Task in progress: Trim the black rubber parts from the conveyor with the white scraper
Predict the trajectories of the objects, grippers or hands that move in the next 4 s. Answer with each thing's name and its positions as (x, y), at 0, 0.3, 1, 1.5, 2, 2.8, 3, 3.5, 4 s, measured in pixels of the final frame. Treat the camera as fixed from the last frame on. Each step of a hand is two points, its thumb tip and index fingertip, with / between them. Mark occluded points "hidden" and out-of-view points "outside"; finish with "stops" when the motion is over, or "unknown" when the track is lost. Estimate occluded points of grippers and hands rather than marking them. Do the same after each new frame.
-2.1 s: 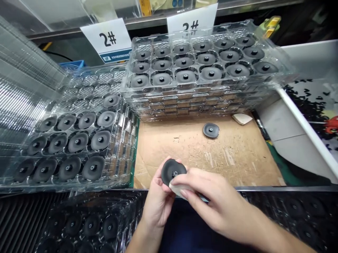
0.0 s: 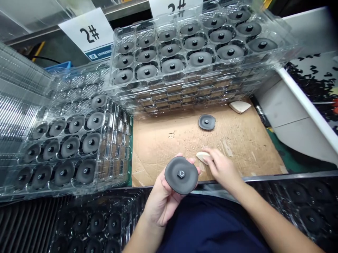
black rubber disc: (181, 175) (180, 169) (187, 184) (195, 200) (191, 195) (187, 185) (177, 180) (172, 177) hidden
white scraper: (203, 157) (180, 186) (195, 168) (203, 159) (203, 175) (183, 189) (206, 169) (184, 202) (183, 176)
left hand: (169, 180)/(181, 158) (177, 177)/(175, 156) unknown
right hand: (207, 157)/(201, 153) (188, 186)/(174, 177) (191, 196)/(174, 202) (206, 157)/(195, 155) (198, 175)/(188, 173) (209, 186)/(189, 184) (207, 165)/(198, 159) (178, 191)/(164, 189) (197, 186)/(179, 187)

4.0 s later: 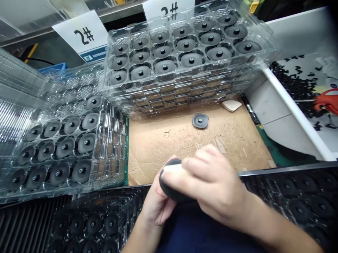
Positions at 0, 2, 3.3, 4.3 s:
black rubber disc: hidden (164, 180) (174, 189) (169, 184)
white scraper: (173, 169) (179, 149) hidden (196, 174)
right hand: (185, 177)/(170, 179) (182, 149)/(170, 150) (171, 181)/(157, 188) (191, 170)/(185, 169)

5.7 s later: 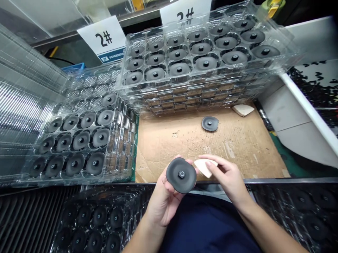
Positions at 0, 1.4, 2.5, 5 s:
black rubber disc: (181, 175) (184, 182) (170, 169) hidden
white scraper: (204, 167) (181, 154) (186, 149) (178, 148)
left hand: (169, 185)/(177, 160) (170, 188)/(185, 164) (163, 179)/(167, 155) unknown
right hand: (204, 161)/(197, 159) (188, 157)/(174, 156) (189, 152)/(180, 149) (181, 150)/(168, 150)

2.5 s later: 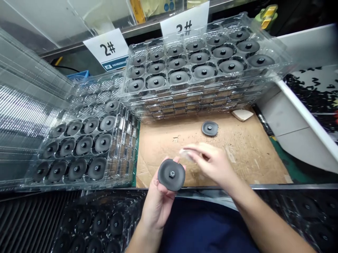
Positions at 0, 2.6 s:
white scraper: (186, 155) (178, 154)
right hand: (190, 157)/(181, 154) (182, 156)/(169, 156)

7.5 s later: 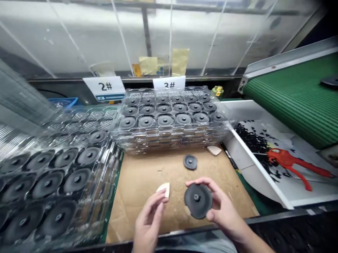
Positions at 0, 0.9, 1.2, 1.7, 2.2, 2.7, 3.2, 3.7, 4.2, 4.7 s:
black rubber disc: (198, 200) (141, 218) (132, 216) (133, 211) (132, 208) (149, 212) (176, 221) (181, 232) (172, 223) (165, 212)
white scraper: (164, 190) (153, 192) (153, 192) (153, 192) (153, 206) (151, 226) (175, 198) (175, 205) (184, 193) (182, 197)
left hand: (159, 206)/(162, 199) (148, 233)/(132, 219) (144, 222)/(123, 208) (126, 233)/(136, 195) (119, 216)/(131, 196) (151, 216)/(152, 196) (172, 231)/(174, 202) (172, 241)/(178, 218) (159, 229)/(172, 200) (153, 219)/(164, 197)
right hand: (209, 220)/(197, 184) (131, 241)/(142, 200) (129, 251)/(142, 198) (175, 203)/(169, 199) (159, 204)/(157, 203) (147, 221)/(137, 223) (187, 210)/(174, 206) (180, 215)/(164, 216) (184, 190)/(176, 186) (185, 200)/(179, 192)

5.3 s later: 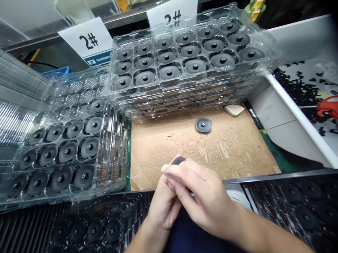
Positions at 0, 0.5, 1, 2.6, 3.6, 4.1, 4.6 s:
black rubber disc: (178, 167) (181, 179) hidden (171, 178) (168, 176) (168, 176) hidden
white scraper: (167, 171) (195, 177) hidden (169, 161) (163, 185) (192, 175) (157, 173)
left hand: (176, 175)/(175, 158) (181, 190)/(176, 161) unknown
right hand: (183, 176)/(170, 171) (197, 180)/(184, 180) (183, 181)/(167, 187) (177, 164)/(164, 163) (171, 181)/(157, 175) (193, 174)/(184, 172) (166, 180)/(152, 175)

